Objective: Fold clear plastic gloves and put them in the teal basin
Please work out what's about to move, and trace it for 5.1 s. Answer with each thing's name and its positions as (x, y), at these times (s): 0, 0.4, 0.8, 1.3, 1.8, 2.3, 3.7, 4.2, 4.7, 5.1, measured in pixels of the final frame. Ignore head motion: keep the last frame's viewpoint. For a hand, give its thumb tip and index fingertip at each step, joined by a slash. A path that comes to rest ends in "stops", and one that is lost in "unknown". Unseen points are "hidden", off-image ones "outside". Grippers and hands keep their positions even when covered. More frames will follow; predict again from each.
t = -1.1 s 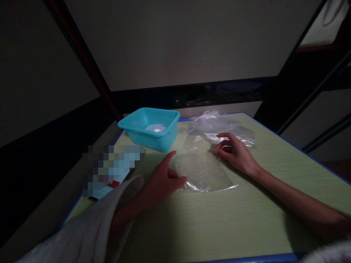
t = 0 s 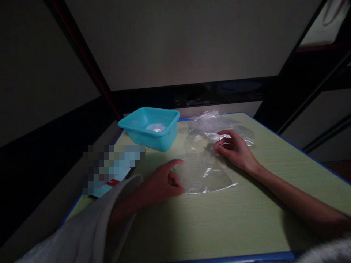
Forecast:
left hand: (182, 191)/(185, 163) (177, 172)/(174, 150) (177, 174)/(172, 149) (173, 163)/(170, 145) (184, 172)/(191, 162) (197, 200)/(206, 177) (203, 217)/(208, 180) (202, 219)/(212, 188) (203, 218)/(208, 177) (193, 193)/(198, 181)
right hand: (214, 148)/(218, 137) (211, 154)/(212, 139) (212, 153)/(214, 139) (213, 149)/(213, 139) (217, 150)/(214, 147) (224, 166)/(226, 156) (215, 191)/(203, 164) (214, 208)/(203, 167) (219, 204)/(206, 166) (230, 181)/(222, 184)

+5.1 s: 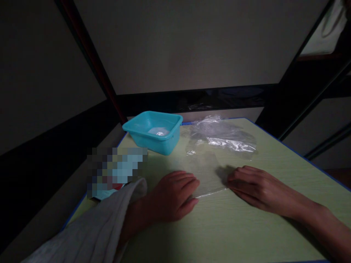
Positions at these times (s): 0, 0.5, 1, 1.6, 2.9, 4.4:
clear plastic glove: (204, 175) (204, 172) (222, 183) (207, 199) (210, 199) (193, 192)
left hand: (196, 198)/(201, 186) (192, 193)/(196, 188) (193, 196)/(199, 199) (185, 174)/(181, 177) (188, 185)/(194, 168) (175, 164)/(179, 151)
right hand: (233, 187)/(225, 189) (239, 180)/(229, 181) (251, 167)/(251, 175) (220, 169)/(227, 171) (223, 185)/(207, 165) (218, 176)/(206, 170)

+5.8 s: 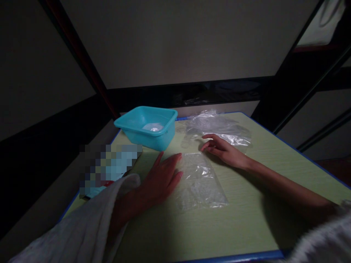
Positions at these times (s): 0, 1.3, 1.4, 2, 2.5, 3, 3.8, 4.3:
clear plastic glove: (197, 181) (199, 182) (199, 182) (198, 180) (198, 180) (195, 175) (191, 164) (191, 163)
left hand: (179, 173)/(183, 159) (178, 171)/(186, 163) (178, 171)/(186, 165) (189, 191)/(199, 192) (189, 190)/(198, 190) (189, 189)/(197, 192) (176, 152)/(177, 155) (177, 167)/(169, 148)
right hand: (206, 150)/(201, 141) (204, 155)/(200, 149) (205, 164)/(203, 164) (226, 204)/(223, 208) (228, 200)/(229, 210) (219, 191)/(223, 201) (202, 157)/(208, 158) (205, 155)/(206, 147)

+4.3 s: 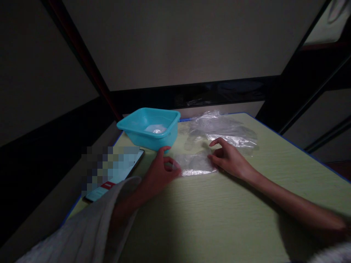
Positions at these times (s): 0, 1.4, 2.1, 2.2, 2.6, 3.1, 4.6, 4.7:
left hand: (180, 170)/(172, 150) (182, 174)/(173, 148) (179, 175)/(171, 143) (177, 177)/(171, 143) (173, 173)/(172, 148) (206, 188)/(197, 160) (180, 177)/(187, 161) (180, 176)/(187, 161)
right hand: (209, 157)/(210, 149) (214, 156)/(210, 151) (200, 184)/(195, 154) (200, 185)/(195, 155) unknown

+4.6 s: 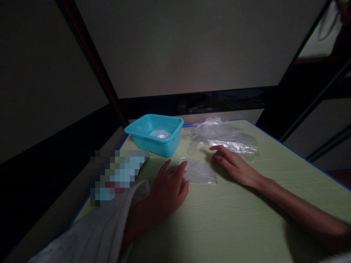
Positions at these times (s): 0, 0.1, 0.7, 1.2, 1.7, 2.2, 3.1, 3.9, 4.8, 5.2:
left hand: (184, 181)/(190, 165) (183, 179)/(190, 165) (195, 199)/(203, 183) (201, 208)/(203, 179) (201, 223)/(208, 188) (202, 224)/(207, 186) (198, 203)/(200, 190) (191, 180)/(190, 189) (189, 171)/(182, 153) (188, 166)/(181, 155)
right hand: (217, 156)/(209, 152) (217, 157)/(209, 154) (221, 165)/(214, 164) (217, 179)/(213, 181) (218, 177)/(212, 180) (214, 175)/(217, 179) (216, 189)/(215, 192) (209, 174)/(221, 180) (198, 186)/(191, 167) (195, 193)/(191, 166)

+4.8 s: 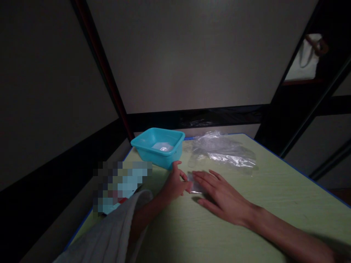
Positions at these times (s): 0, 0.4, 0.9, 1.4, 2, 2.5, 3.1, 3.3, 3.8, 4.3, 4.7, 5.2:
clear plastic glove: (196, 184) (195, 184) (197, 187) (200, 189) (199, 184) (200, 183) (204, 184) (202, 181) (201, 180) (207, 187) (207, 188) (200, 181)
left hand: (190, 184)/(183, 165) (189, 179)/(183, 167) (192, 190)/(197, 177) (210, 213)/(200, 181) (200, 207)/(196, 179) (197, 207)/(196, 180) (194, 185)/(192, 195) (194, 181)/(194, 186) (200, 188)/(199, 182) (198, 189)/(193, 173) (200, 198)/(204, 193) (194, 190)/(193, 171)
right hand: (199, 200)/(192, 180) (196, 207)/(191, 179) (195, 209)/(193, 176) (195, 208)/(193, 177) (208, 200)/(200, 185) (211, 190)/(208, 192) (212, 173)/(213, 174) (212, 179)/(205, 158) (208, 182)/(200, 172) (208, 184)/(203, 180) (205, 186)/(201, 184) (203, 186)/(198, 175)

